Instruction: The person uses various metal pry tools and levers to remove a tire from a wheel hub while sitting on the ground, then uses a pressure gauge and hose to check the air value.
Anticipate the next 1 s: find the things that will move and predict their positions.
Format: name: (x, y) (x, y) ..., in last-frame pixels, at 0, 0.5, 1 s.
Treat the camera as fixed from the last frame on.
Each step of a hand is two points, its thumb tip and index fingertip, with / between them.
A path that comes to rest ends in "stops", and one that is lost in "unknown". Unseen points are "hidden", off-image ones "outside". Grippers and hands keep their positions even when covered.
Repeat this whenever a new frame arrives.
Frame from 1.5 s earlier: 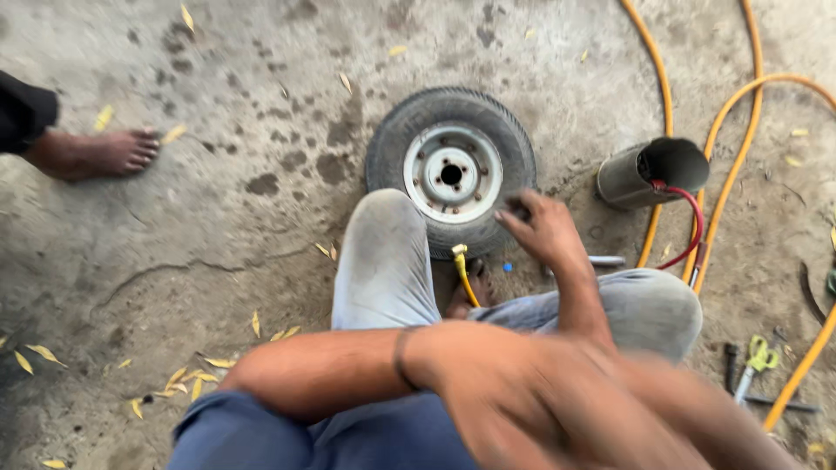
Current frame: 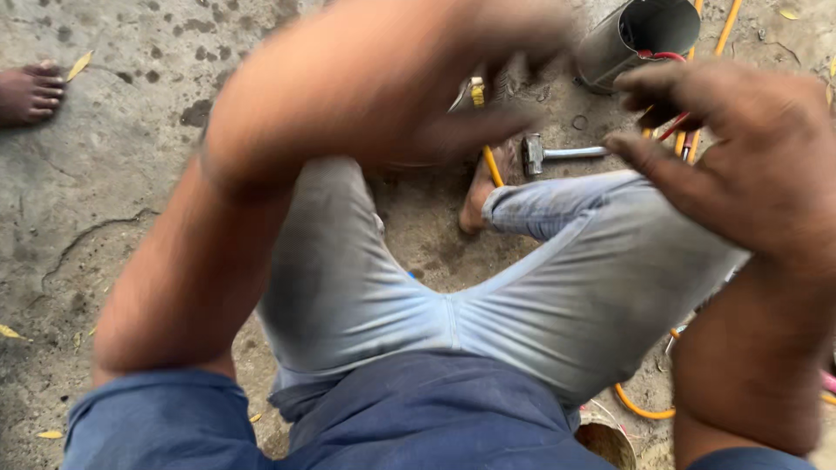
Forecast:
tire on white metal rim: (440, 7) (440, 7) (419, 46)
left hand: (497, 121)/(526, 74) outside outside
right hand: (603, 139)/(620, 87) (449, 70)/(449, 62) (435, 125)/(427, 110)

